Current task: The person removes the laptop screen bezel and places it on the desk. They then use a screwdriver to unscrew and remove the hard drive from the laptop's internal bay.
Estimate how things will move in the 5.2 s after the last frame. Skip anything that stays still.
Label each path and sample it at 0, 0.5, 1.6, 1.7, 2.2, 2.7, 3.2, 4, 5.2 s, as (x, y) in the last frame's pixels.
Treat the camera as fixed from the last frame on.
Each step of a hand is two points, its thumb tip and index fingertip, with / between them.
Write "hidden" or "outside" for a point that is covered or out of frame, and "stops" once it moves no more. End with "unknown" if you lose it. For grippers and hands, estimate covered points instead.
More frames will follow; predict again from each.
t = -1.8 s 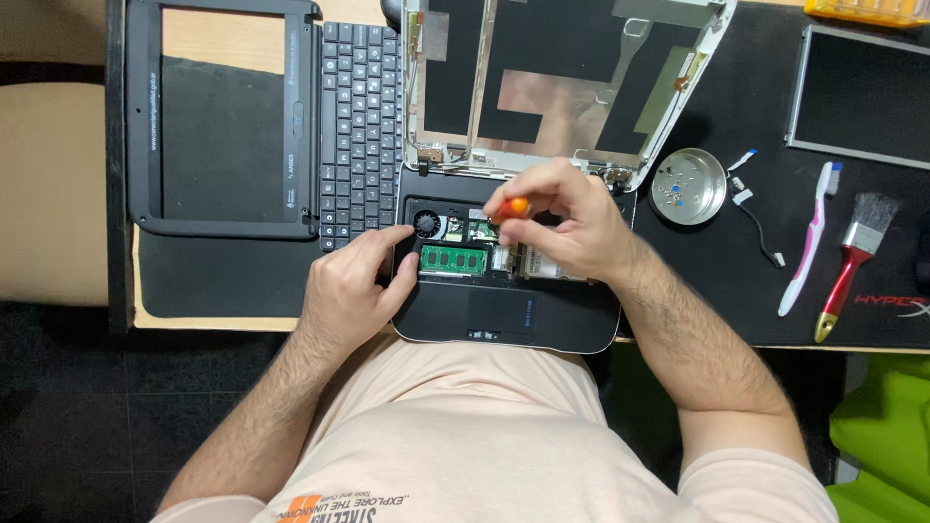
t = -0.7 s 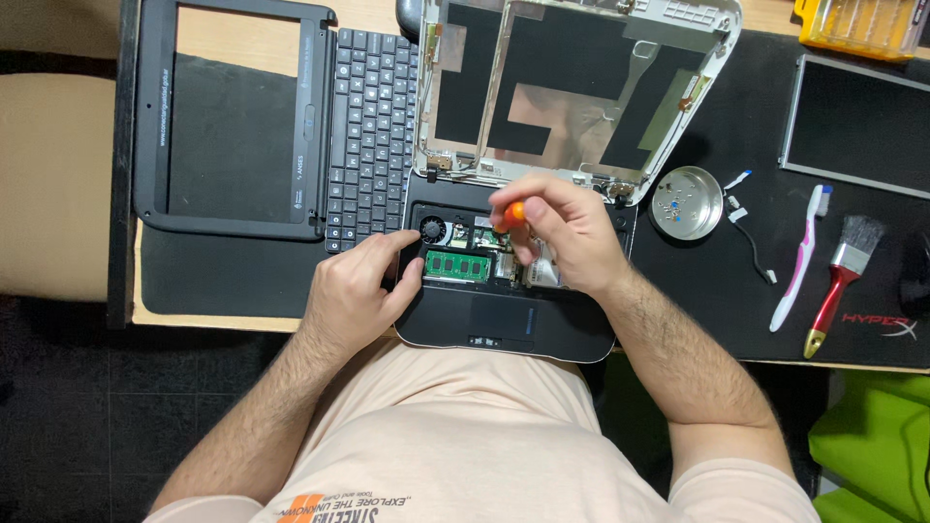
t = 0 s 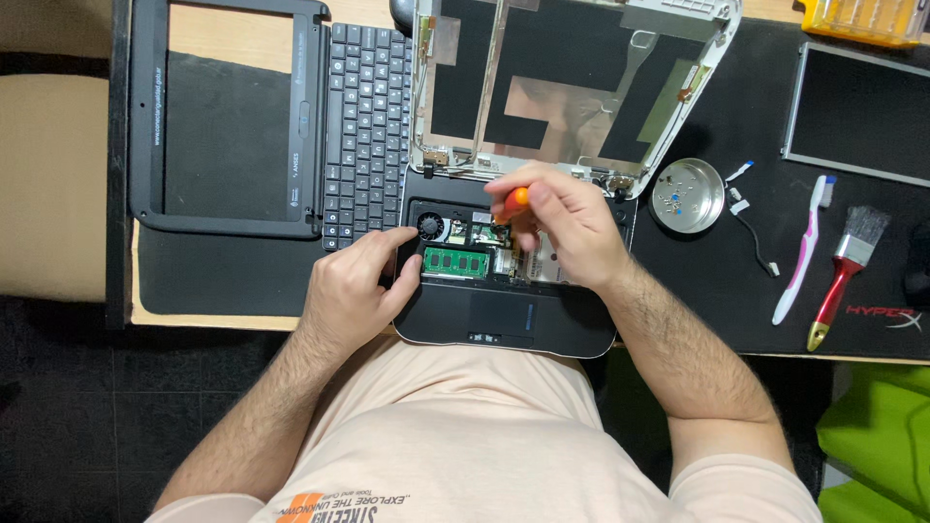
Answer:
orange and red screwdriver: (513, 202) (520, 209) (524, 208) (511, 212) (516, 209) (513, 207) (517, 201) (715, 200) (774, 198)
right hand: (533, 185)/(493, 193) (513, 211)/(505, 191) (513, 214)/(509, 188) (518, 204)/(496, 201) (528, 199)/(498, 178) (520, 199)/(491, 205) (517, 209)/(496, 194) (768, 207)/(734, 174) (739, 186)/(760, 186)

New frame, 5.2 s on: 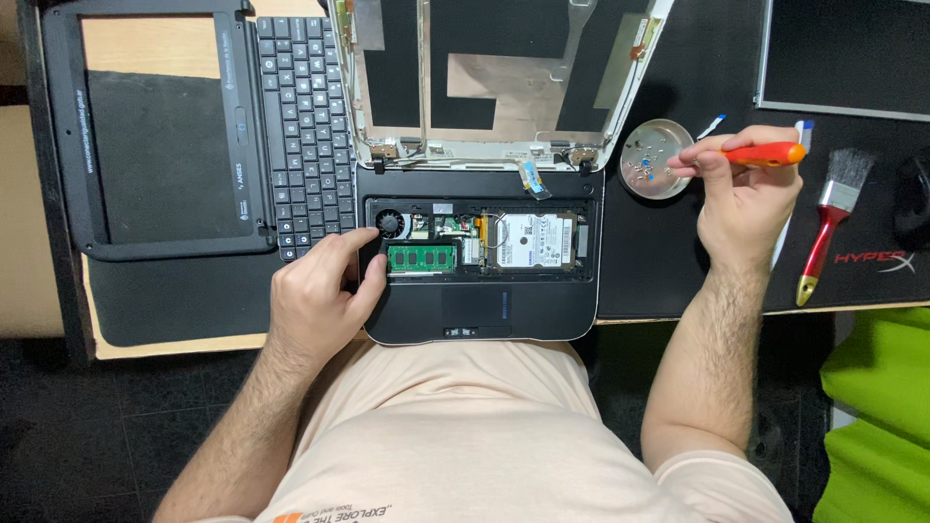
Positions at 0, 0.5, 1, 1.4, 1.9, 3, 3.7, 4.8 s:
orange and red screwdriver: (747, 155) (759, 145) (659, 164) (501, 179) (507, 197) (515, 237) (511, 224) (513, 223)
left hand: (375, 255)/(372, 234) (376, 254)/(374, 235) (389, 255)/(380, 244) (456, 228)/(459, 208) (455, 228)/(455, 226) (444, 238)/(448, 239) (444, 236)/(454, 231) (439, 237)/(447, 241)
right hand: (709, 146)/(733, 144) (718, 133)/(731, 142) (610, 185)/(623, 169) (467, 203)/(471, 188) (464, 215)/(473, 202) (461, 258)/(475, 249) (465, 250)/(498, 220) (486, 237)/(510, 212)

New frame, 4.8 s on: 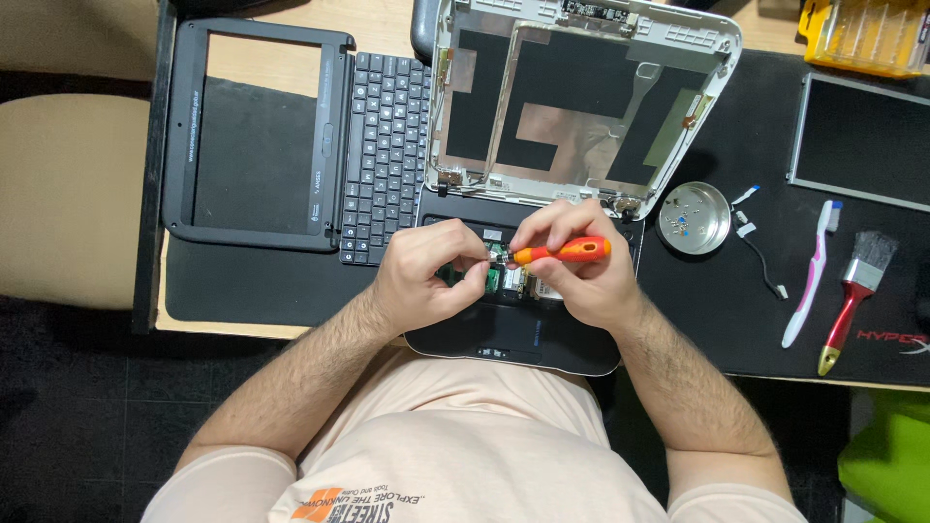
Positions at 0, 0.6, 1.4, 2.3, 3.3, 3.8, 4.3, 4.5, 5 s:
orange and red screwdriver: (558, 251) (671, 235) (669, 325) (646, 324) (651, 327) (651, 328) (652, 330) (655, 318) (658, 318)
left hand: (487, 256)/(494, 261) (473, 307)/(452, 306) (436, 299)/(418, 311) stops
right hand: (532, 261)/(556, 242) (654, 242)/(704, 195) (636, 314)/(684, 305) (627, 325)/(668, 322) (677, 334)/(663, 316) (678, 329)/(670, 300) (663, 342)/(663, 322) (687, 320)/(661, 288) (703, 327)/(673, 289)

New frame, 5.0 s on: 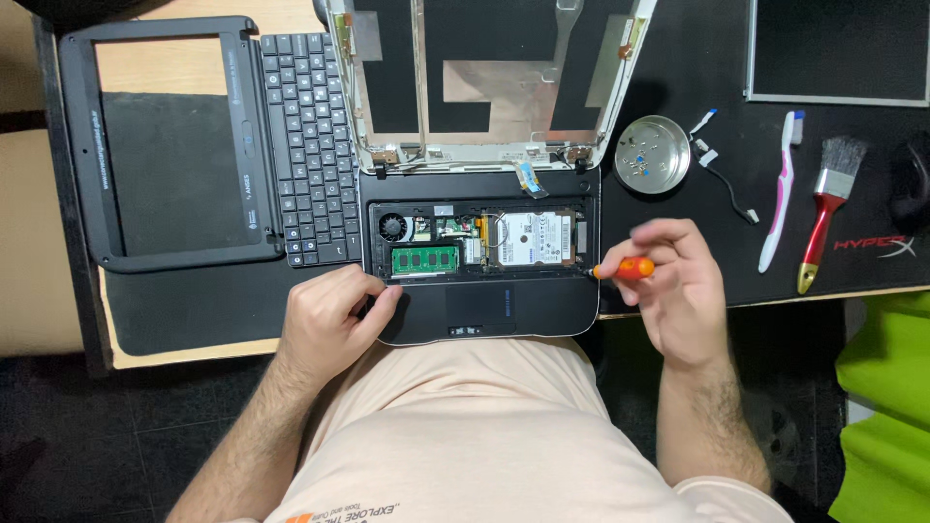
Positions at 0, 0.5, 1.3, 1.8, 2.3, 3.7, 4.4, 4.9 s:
orange and red screwdriver: (623, 269) (616, 274) (614, 271) (623, 265) (624, 260) (741, 154) stops
right hand: (667, 271)/(635, 235) (640, 272)/(621, 263) (639, 265)/(619, 264) (651, 266)/(635, 233) (605, 263)/(607, 244) (695, 134)/(704, 137) stops

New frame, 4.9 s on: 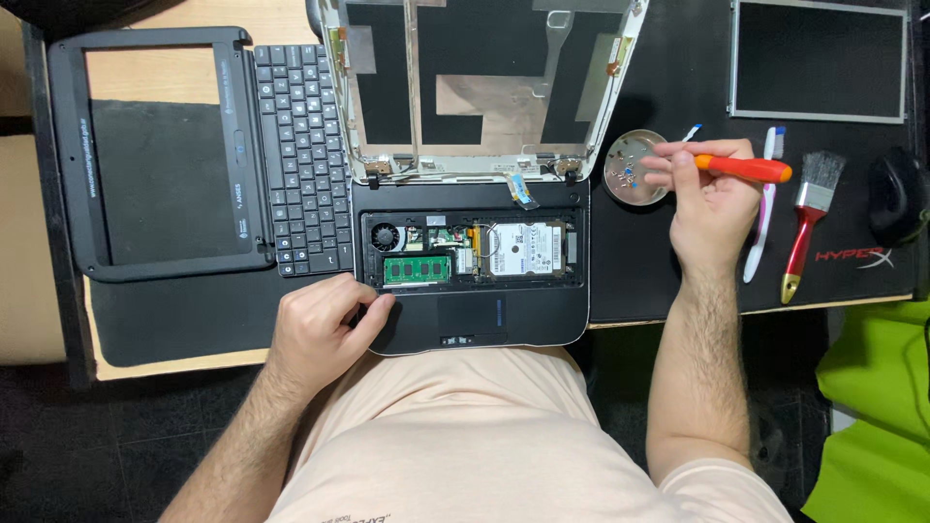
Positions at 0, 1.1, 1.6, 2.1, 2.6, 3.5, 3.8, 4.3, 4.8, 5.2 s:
orange and red screwdriver: (729, 167) (678, 236) (630, 217) (620, 223) (514, 209) (511, 212) (504, 208) (493, 205) stops
right hand: (681, 147)/(691, 152) (640, 229)/(672, 191) (595, 208)/(658, 177) (591, 217)/(639, 183) (487, 213)/(510, 190) (490, 214)/(509, 192) (483, 212)/(490, 193) (491, 205)/(482, 166) (499, 212)/(490, 197) (496, 204)/(483, 199)

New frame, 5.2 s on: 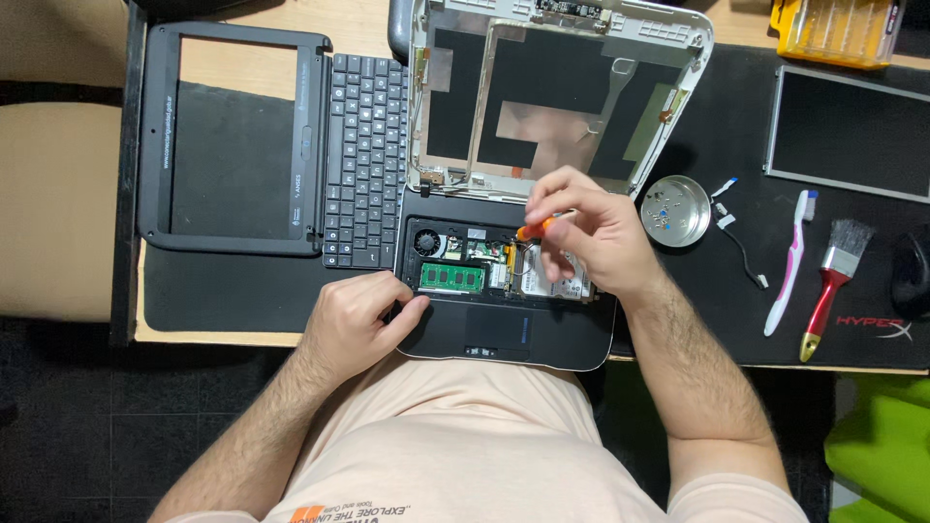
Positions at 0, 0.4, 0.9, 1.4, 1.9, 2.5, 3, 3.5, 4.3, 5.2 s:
orange and red screwdriver: (538, 228) (539, 228) (539, 220) (543, 222) (541, 215) (546, 218) (550, 209) (540, 213) (541, 220) (541, 220)
right hand: (546, 226)/(533, 220) (542, 227)/(538, 213) (557, 207)/(525, 201) (546, 232)/(544, 196) (554, 204)/(530, 202) (546, 221)/(539, 196) (585, 186)/(540, 183) (566, 197)/(527, 194) (553, 207)/(534, 203) (546, 221)/(527, 192)

